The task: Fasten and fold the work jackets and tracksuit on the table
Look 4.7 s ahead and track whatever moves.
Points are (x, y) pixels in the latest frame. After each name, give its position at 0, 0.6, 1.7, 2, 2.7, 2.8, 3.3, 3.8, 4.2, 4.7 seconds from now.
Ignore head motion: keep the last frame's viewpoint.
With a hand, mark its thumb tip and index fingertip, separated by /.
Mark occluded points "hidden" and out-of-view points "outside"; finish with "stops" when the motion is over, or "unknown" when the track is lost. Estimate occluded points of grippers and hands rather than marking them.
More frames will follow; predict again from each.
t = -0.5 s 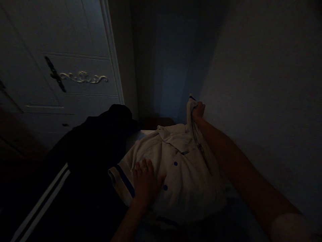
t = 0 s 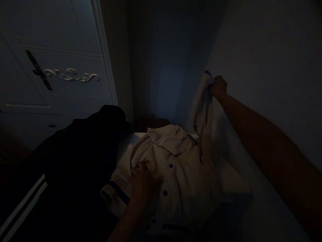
cream varsity jacket with blue trim: (170, 173) (169, 181) (165, 195) (166, 196) (167, 193) (167, 195) (168, 191) (167, 192) (167, 194) (168, 189)
left hand: (159, 175)/(145, 165) (136, 220)/(130, 212) outside/(141, 236) outside/(146, 241) outside outside (157, 232)/(147, 226) (154, 235)/(145, 234) (155, 241)/(147, 239) (140, 229)/(136, 229)
right hand: (211, 79)/(212, 86) (179, 200)/(176, 194) outside/(158, 237) outside/(160, 238) outside/(173, 239) outside/(172, 238) (166, 241)/(166, 233) (169, 231)/(168, 240) (162, 239)/outside unknown

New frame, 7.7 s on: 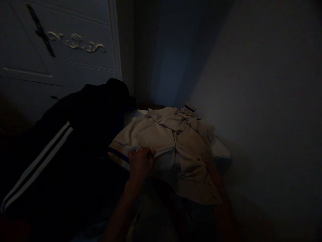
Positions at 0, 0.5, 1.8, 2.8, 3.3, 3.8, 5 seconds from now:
left hand: (152, 150)/(152, 153) (172, 144)/(170, 145) (160, 131)/(159, 137) (154, 106)/(155, 107) (165, 120)/(165, 115) (177, 147)/(175, 138) (159, 125)/(162, 129)

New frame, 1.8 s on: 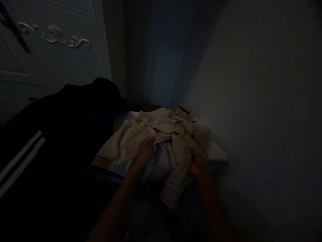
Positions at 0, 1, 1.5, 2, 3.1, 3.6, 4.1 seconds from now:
cream varsity jacket with blue trim: (165, 147) (165, 146) (164, 148) (168, 147) (164, 149) (162, 153) (163, 156)
left hand: (153, 137)/(153, 143) (147, 109)/(148, 109) (159, 124)/(159, 118) (172, 153)/(170, 143) (152, 130)/(156, 134) unknown
right hand: (187, 147)/(183, 146) (173, 146)/(175, 143) (182, 134)/(182, 130) (211, 132)/(215, 126) (196, 143)/(191, 142) (221, 145)/(213, 135) (208, 160)/(205, 160)

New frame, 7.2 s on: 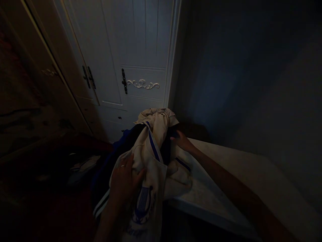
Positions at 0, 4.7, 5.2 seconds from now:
cream varsity jacket with blue trim: (148, 165) (140, 179) (140, 179)

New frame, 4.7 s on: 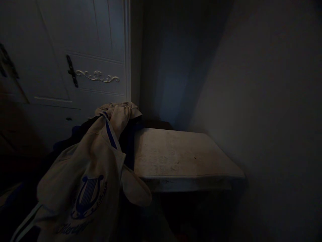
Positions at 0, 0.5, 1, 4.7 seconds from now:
cream varsity jacket with blue trim: (96, 171) (96, 171) (96, 171) (158, 160)

